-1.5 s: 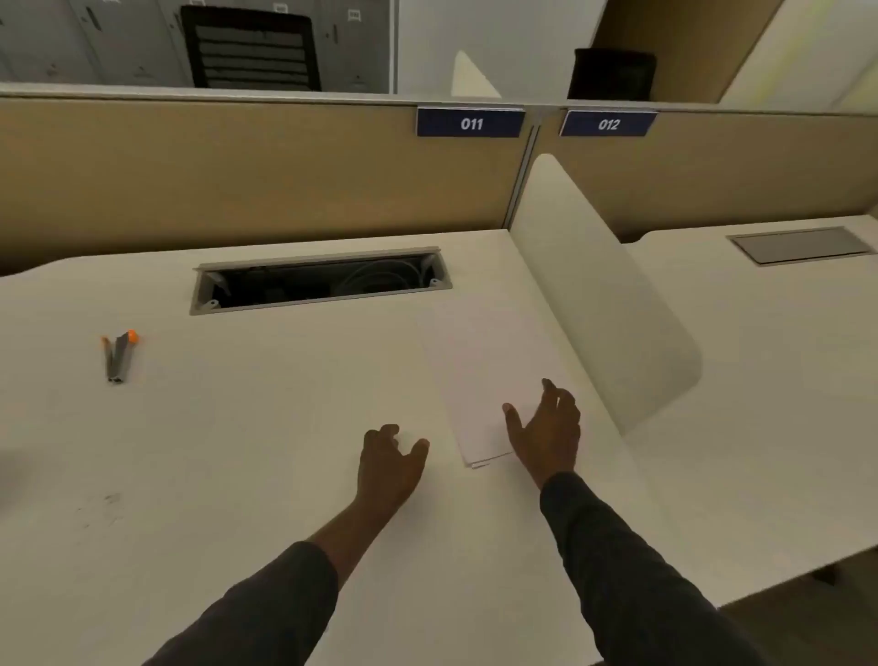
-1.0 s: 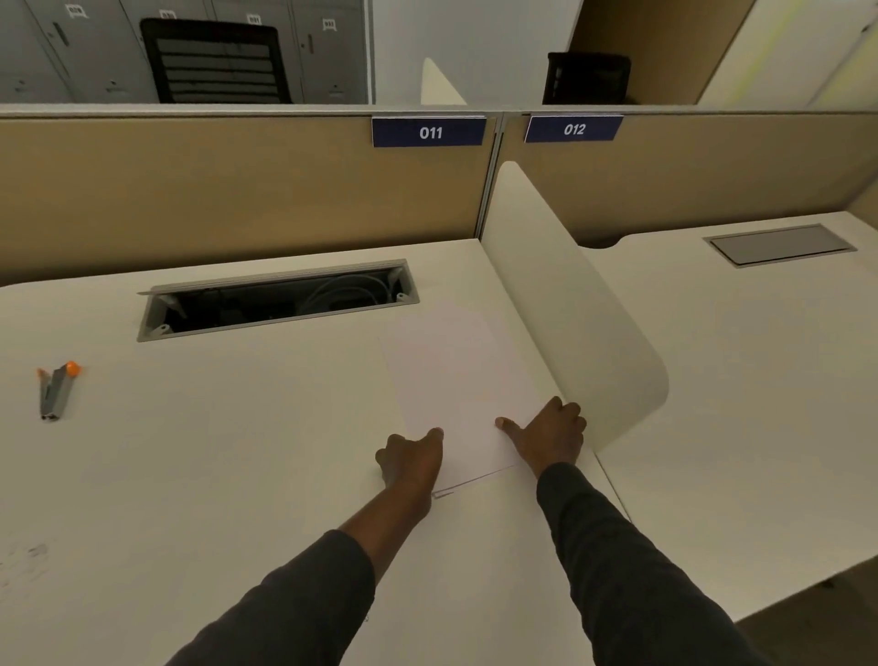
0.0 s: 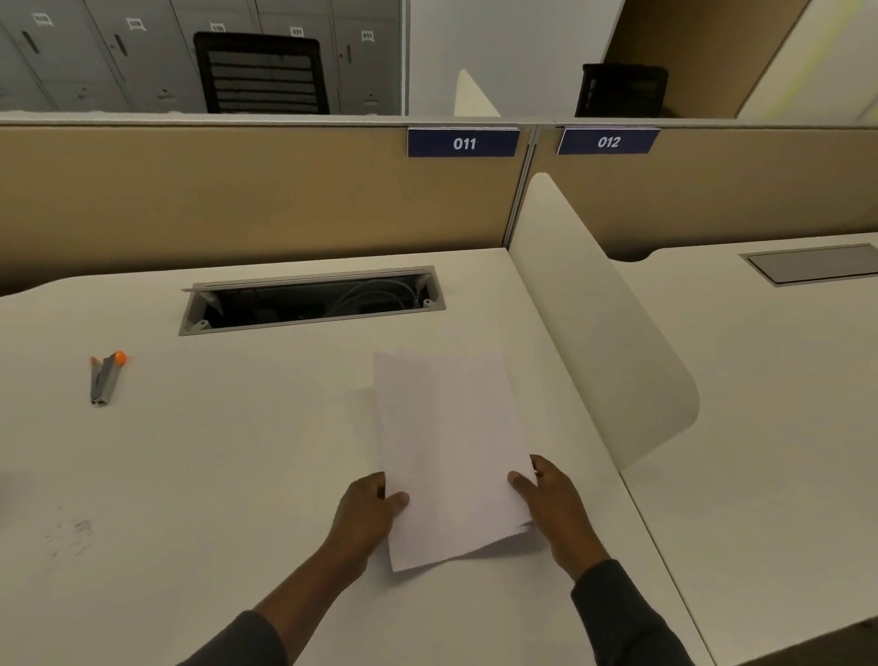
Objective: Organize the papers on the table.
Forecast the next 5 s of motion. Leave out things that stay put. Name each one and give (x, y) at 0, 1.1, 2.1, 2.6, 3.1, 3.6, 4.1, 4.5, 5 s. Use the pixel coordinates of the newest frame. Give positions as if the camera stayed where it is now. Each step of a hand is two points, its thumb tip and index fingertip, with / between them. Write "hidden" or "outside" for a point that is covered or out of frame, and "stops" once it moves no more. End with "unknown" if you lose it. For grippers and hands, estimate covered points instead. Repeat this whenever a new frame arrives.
stack of white papers: (450, 453) (318, 526) (288, 412) (281, 434) (276, 446) (261, 442) (254, 466) (256, 501) (213, 522)
left hand: (401, 494)/(407, 489) (239, 528)/(244, 524) (186, 443)/(173, 426) (195, 464)/(180, 432) (174, 465)/(169, 439) (68, 425)/(103, 373) (73, 372)/(82, 337) (106, 401)/(114, 388) (73, 448)/(83, 448)
right hand: (511, 470)/(514, 463) (388, 518)/(386, 505) (351, 434)/(352, 401) (342, 439)/(344, 405) (339, 445)/(336, 415) (348, 446)/(348, 412) (342, 451)/(334, 434) (326, 476)/(317, 461) (282, 489)/(270, 477)

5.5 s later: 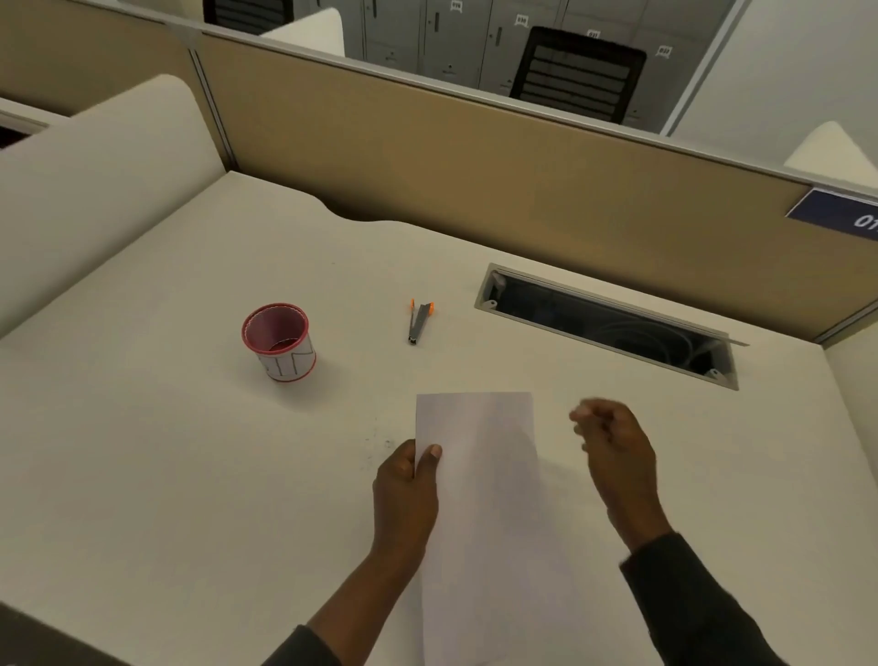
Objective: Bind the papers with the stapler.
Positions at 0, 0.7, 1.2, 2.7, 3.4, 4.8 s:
stack of white papers: (494, 529) (457, 519) (480, 519) (600, 605) (597, 612) (612, 608)
grey and orange stapler: (418, 321) (418, 313) (442, 303) (680, 461) (646, 472) (675, 424)
left hand: (431, 445)/(445, 456) (407, 459)/(418, 477) (423, 470)/(434, 485) (587, 504)/(592, 522) (591, 500)/(594, 525) (583, 502)/(581, 511)
right hand: (579, 413)/(579, 410) (394, 319)/(432, 314) (435, 306)/(437, 310) (650, 475)/(637, 437) (620, 492)/(607, 445) (628, 435)/(620, 405)

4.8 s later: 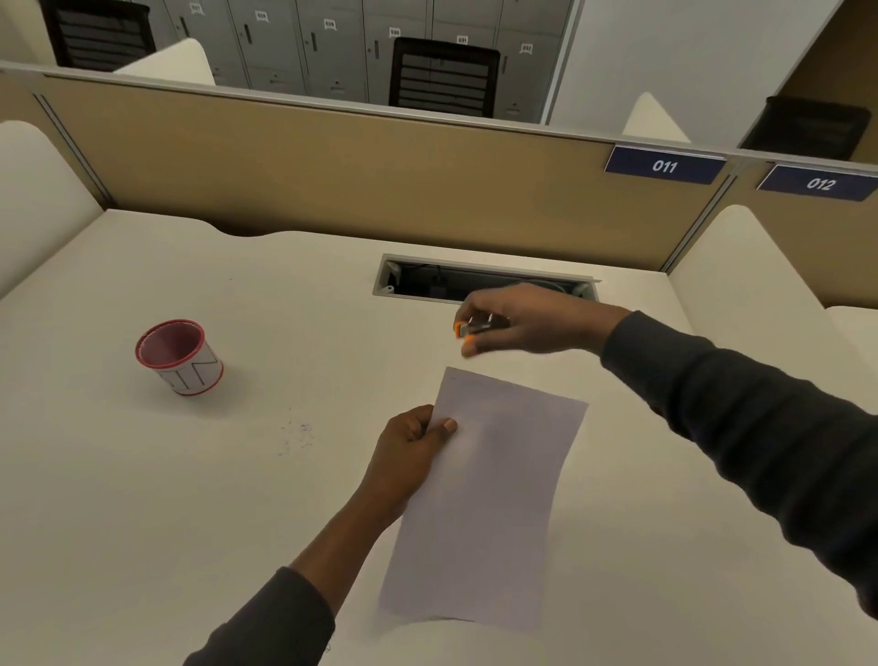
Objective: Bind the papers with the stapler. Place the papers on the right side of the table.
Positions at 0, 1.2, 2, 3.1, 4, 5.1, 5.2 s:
stack of white papers: (487, 494) (430, 492) (406, 482) (523, 454) (577, 429) (638, 448) (634, 445)
grey and orange stapler: (480, 328) (386, 326) (345, 311) stops
left hand: (453, 418)/(458, 429) (361, 437)/(372, 451) (357, 442)/(358, 456) (502, 393)/(510, 372) (553, 389)/(564, 384) (612, 440)/(614, 430) (613, 436)/(605, 426)
right hand: (462, 351)/(461, 332) (373, 324)/(393, 317) (329, 299)/(363, 299) (546, 386)/(529, 376) (711, 374)/(707, 354) (722, 421)/(723, 432) (717, 448)/(710, 438)

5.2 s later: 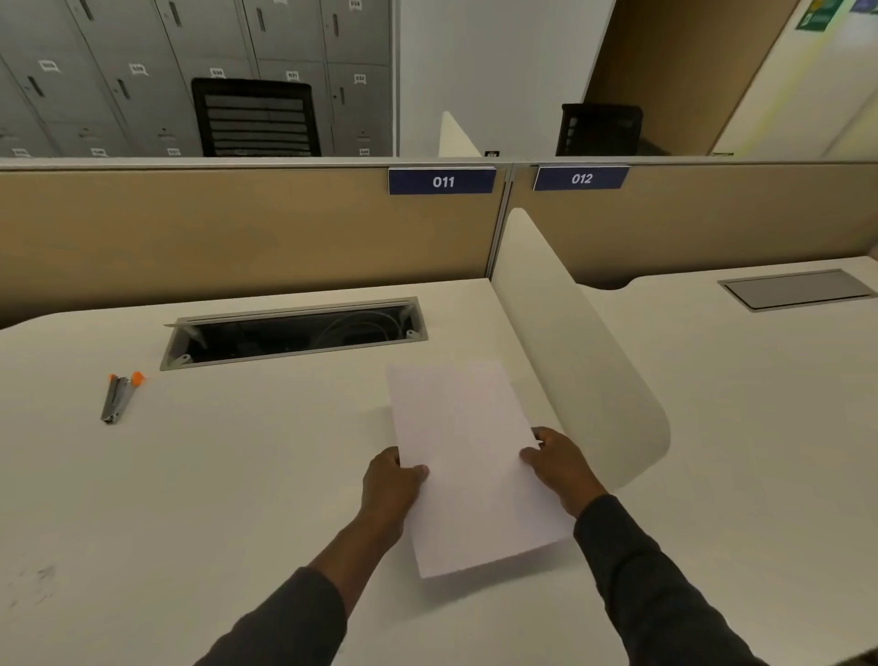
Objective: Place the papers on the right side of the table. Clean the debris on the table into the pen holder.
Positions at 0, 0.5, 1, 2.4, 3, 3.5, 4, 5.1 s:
stack of white papers: (473, 461) (486, 437) (487, 428) (487, 428) (487, 428) (487, 428) (487, 428) hidden
left hand: (422, 470)/(418, 460) (459, 490)/(447, 440) (468, 486)/(452, 436) outside outside stops
right hand: (523, 453)/(518, 442) (519, 439)/(540, 404) (503, 464)/(523, 426) (82, 618)/(96, 572) (24, 598)/(19, 582) (16, 601)/outside (54, 593)/(33, 582) (24, 603)/(15, 594)

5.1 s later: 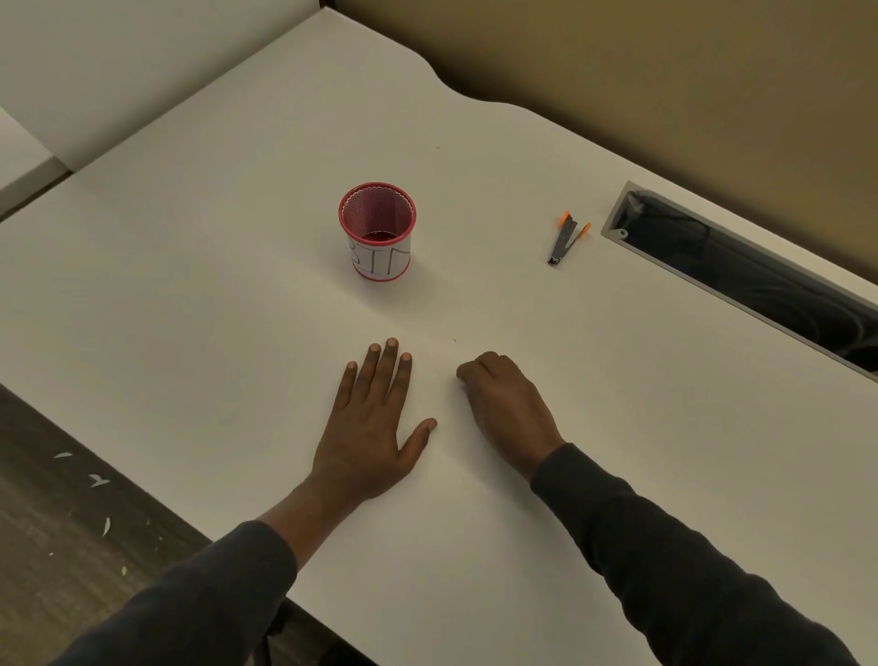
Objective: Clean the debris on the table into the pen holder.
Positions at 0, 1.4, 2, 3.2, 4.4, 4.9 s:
left hand: (425, 417)/(402, 354) (445, 387)/(419, 320) (445, 386)/(420, 321) (462, 422)/(418, 324) stops
right hand: (468, 391)/(461, 377) (387, 197)/(381, 199) (376, 215)/(367, 197) (513, 407)/(488, 383) (518, 416)/(497, 395) (486, 395)/(501, 395)

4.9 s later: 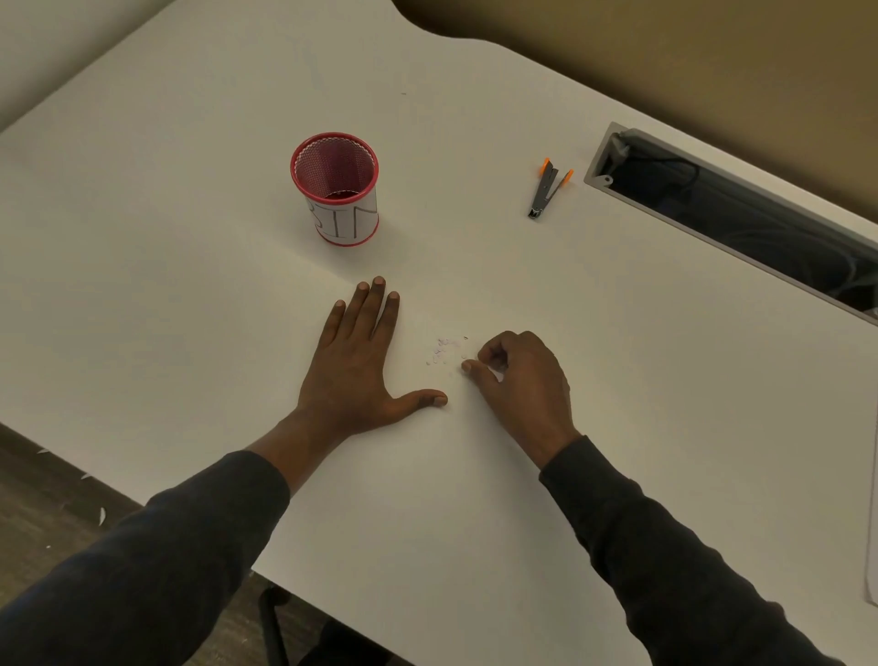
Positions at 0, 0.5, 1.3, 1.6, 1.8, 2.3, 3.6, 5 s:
right hand: (468, 360)/(483, 360) (470, 358)/(476, 362) (466, 313)/(452, 308) (453, 282)/(441, 278) (426, 198)/(418, 198) (337, 135)/(333, 137) (475, 394)/(474, 348) (437, 395)/(446, 357)

